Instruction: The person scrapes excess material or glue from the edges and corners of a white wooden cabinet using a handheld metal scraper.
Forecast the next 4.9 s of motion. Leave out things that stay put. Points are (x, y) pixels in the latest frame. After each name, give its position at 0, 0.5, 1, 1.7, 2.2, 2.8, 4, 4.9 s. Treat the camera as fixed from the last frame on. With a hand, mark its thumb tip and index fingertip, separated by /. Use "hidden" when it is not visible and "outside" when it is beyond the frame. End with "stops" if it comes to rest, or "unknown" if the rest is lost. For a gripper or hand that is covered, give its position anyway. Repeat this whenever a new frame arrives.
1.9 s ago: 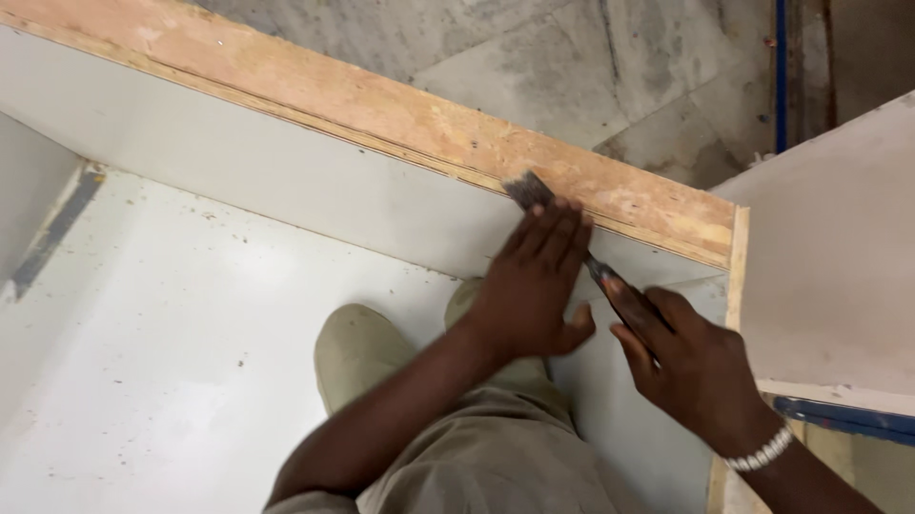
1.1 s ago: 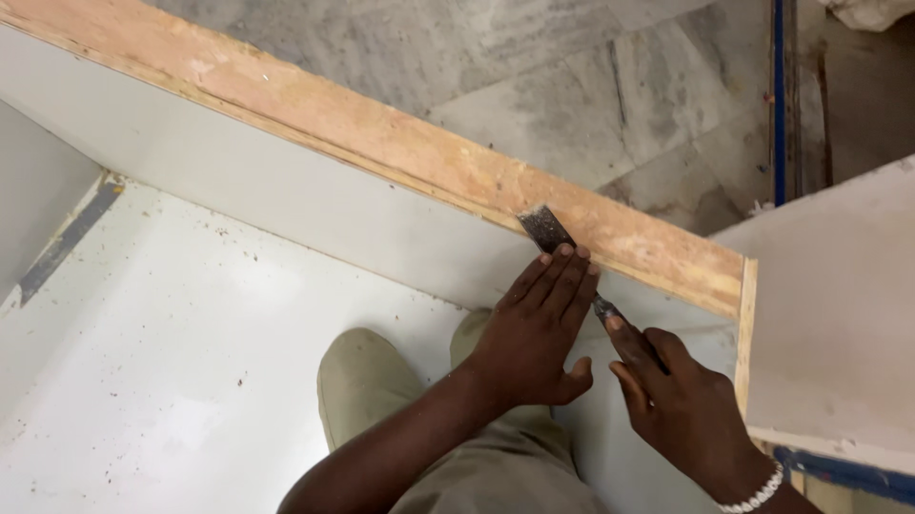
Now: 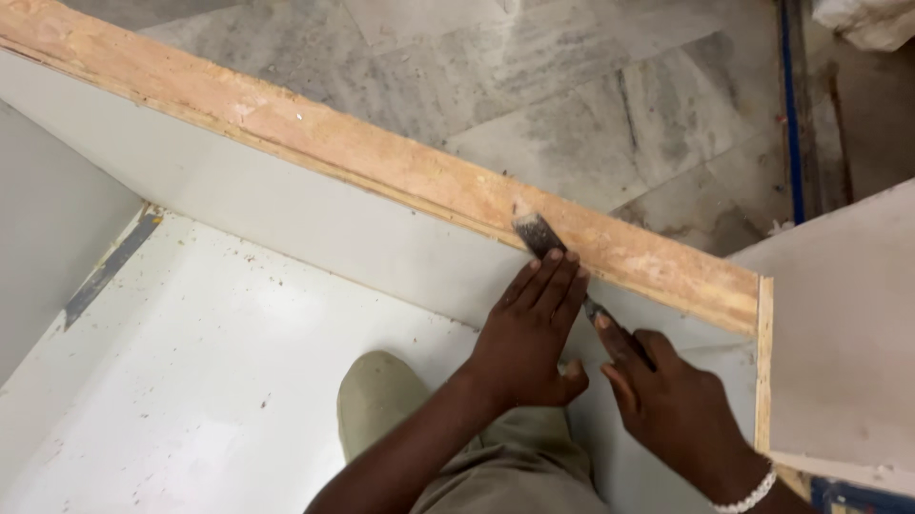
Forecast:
metal chisel scraper with dark handle: (583, 297) (574, 270) (587, 265) (573, 268) (556, 299) (545, 281) (558, 285) (540, 280)
left hand: (575, 361)/(577, 272) (572, 334)/(566, 239) (653, 414)/(666, 337) (681, 430)/(680, 347) (573, 357)/(569, 286) (538, 353)/(532, 262) (547, 349)/(547, 256) (543, 347)/(534, 252)
right hand: (603, 367)/(596, 305) (599, 352)/(590, 294) (608, 333)/(604, 285) (597, 346)/(588, 299) (575, 355)/(566, 313) (558, 342)/(550, 302) (577, 338)/(567, 287) (556, 332)/(548, 293)

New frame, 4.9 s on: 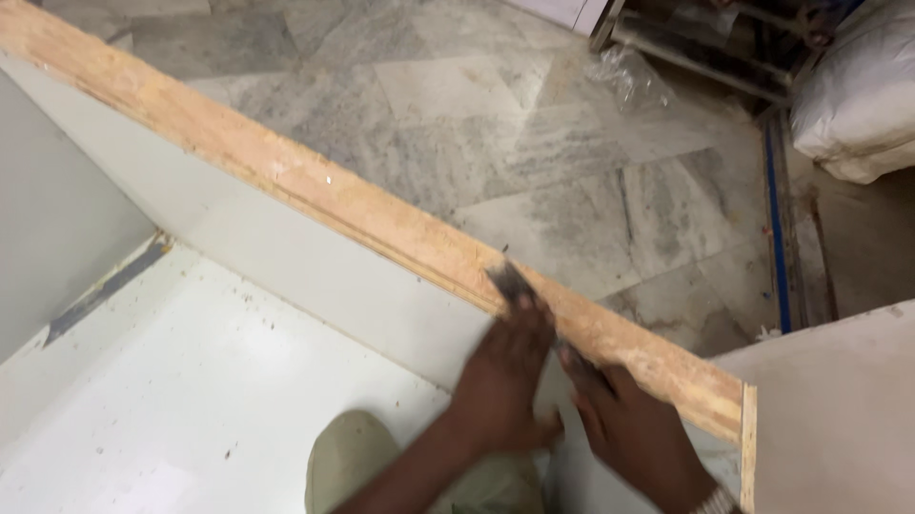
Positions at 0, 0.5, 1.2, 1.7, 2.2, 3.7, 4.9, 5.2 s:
metal chisel scraper with dark handle: (553, 340) (535, 295) (541, 346) (545, 330) (567, 343) (516, 325) (511, 311) (514, 325)
left hand: (553, 410)/(547, 312) (537, 372)/(527, 280) (541, 418)/(531, 319) (539, 400)/(535, 311) (564, 413)/(560, 329) (520, 393)/(511, 301) (515, 376)/(513, 278) (515, 390)/(514, 292)
right hand: (568, 393)/(562, 352) (555, 355)/(544, 308) (566, 407)/(553, 359) (564, 387)/(553, 335) (602, 410)/(591, 355) (528, 390)/(523, 337) (517, 364)/(513, 312) (523, 378)/(517, 322)

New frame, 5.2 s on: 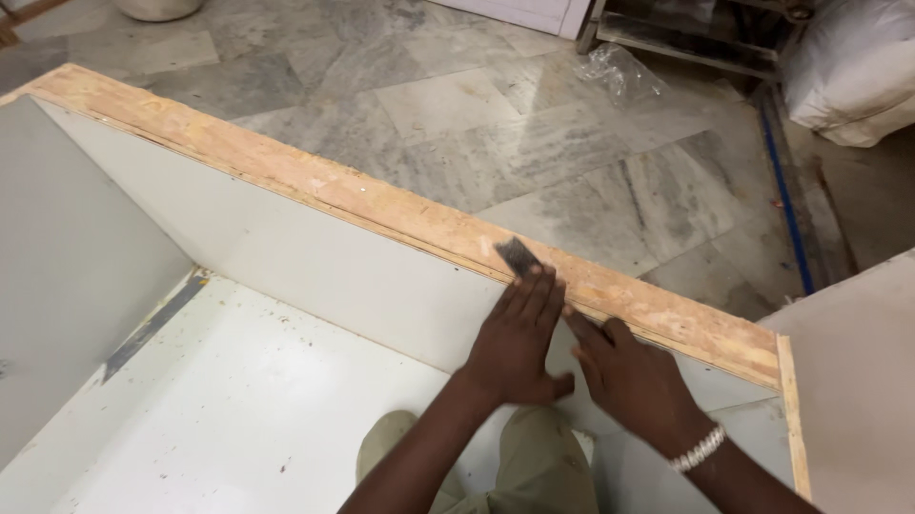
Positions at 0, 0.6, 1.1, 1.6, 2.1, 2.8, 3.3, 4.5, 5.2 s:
metal chisel scraper with dark handle: (559, 303) (549, 272) (559, 289) (548, 255) (549, 265) (537, 289) (523, 269) (519, 298) (534, 292)
left hand: (567, 364)/(555, 271) (563, 345)/(542, 254) (570, 363)/(549, 270) (564, 334)/(544, 243) (564, 332)/(545, 243) (546, 345)/(526, 256) (538, 326)/(518, 242) (527, 357)/(506, 266) (542, 356)/(521, 270)
right hand: (575, 352)/(561, 300) (568, 330)/(558, 284) (581, 347)/(564, 290) (569, 318)/(559, 274) (573, 318)/(559, 277) (563, 342)/(547, 301) (560, 311)/(544, 271) (537, 342)/(522, 298) (553, 338)/(539, 293)

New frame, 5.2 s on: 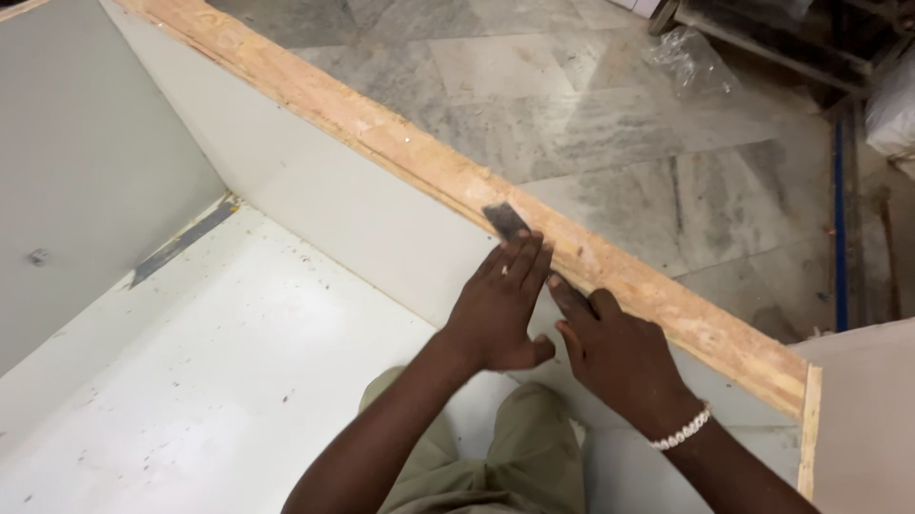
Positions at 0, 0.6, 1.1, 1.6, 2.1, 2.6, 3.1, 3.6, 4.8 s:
metal chisel scraper with dark handle: (545, 271) (525, 245) (526, 244) (533, 272) (507, 229) (504, 227) (498, 230) (527, 249) (515, 220)
left hand: (541, 337)/(536, 247) (539, 298)/(532, 210) (527, 315)/(520, 228) (527, 333)/(523, 246) (514, 301)/(508, 212) (510, 281)/(496, 194) (510, 286)/(496, 200) (522, 315)/(516, 227) (517, 282)/(501, 193)
right hand: (556, 320)/(550, 272) (551, 280)/(542, 246) (550, 297)/(540, 255) (556, 325)/(538, 275) (531, 294)/(524, 250) (521, 276)/(510, 232) (524, 275)/(512, 236) (546, 307)/(537, 262) (548, 283)/(527, 232)

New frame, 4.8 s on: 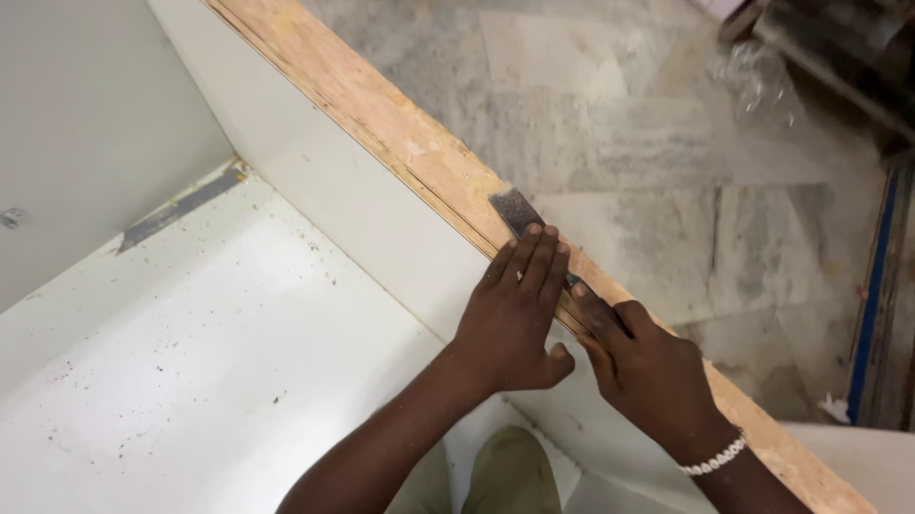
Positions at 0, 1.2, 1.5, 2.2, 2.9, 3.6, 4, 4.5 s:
metal chisel scraper with dark handle: (565, 274) (566, 248) (585, 261) (566, 221) (578, 231) (595, 257) (575, 233) (593, 230)
left hand: (557, 347)/(555, 244) (582, 298)/(549, 213) (588, 303)/(561, 216) (593, 281)/(547, 197) (603, 289)/(559, 203) (614, 304)/(567, 221) (593, 282)/(550, 203) (608, 277)/(569, 200)
right hand: (590, 349)/(575, 289) (624, 318)/(605, 281) (639, 327)/(613, 281) (609, 284)/(593, 238) (625, 289)/(600, 245) (642, 306)/(617, 262) (614, 275)/(596, 237) (649, 267)/(624, 235)

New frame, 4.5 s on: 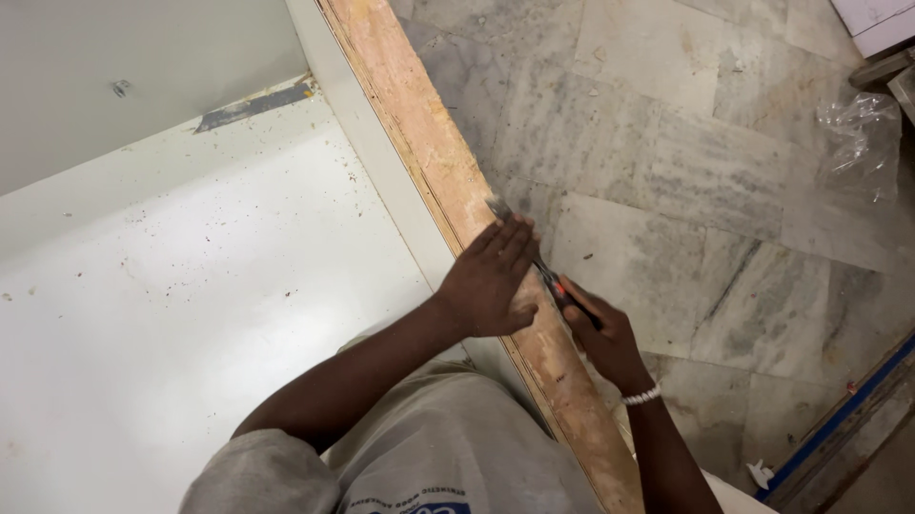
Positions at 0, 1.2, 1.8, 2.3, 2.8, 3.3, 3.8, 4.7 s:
metal chisel scraper with dark handle: (540, 266) (541, 262) (530, 229) (529, 247) (515, 225) (510, 225) (514, 261) (487, 257)
left hand: (530, 307)/(530, 237) (533, 281)/(535, 228) (535, 275)/(527, 213) (534, 279)/(534, 209) (518, 267)/(519, 192) (513, 267)/(516, 199) (506, 278)/(517, 213) (485, 296)/(480, 225)
right hand: (569, 310)/(567, 277) (557, 296)/(552, 262) (552, 260)/(543, 232) (542, 263)/(537, 238) (531, 239)/(519, 216) (528, 232)/(514, 208) (532, 313)/(536, 270) (503, 314)/(502, 276)

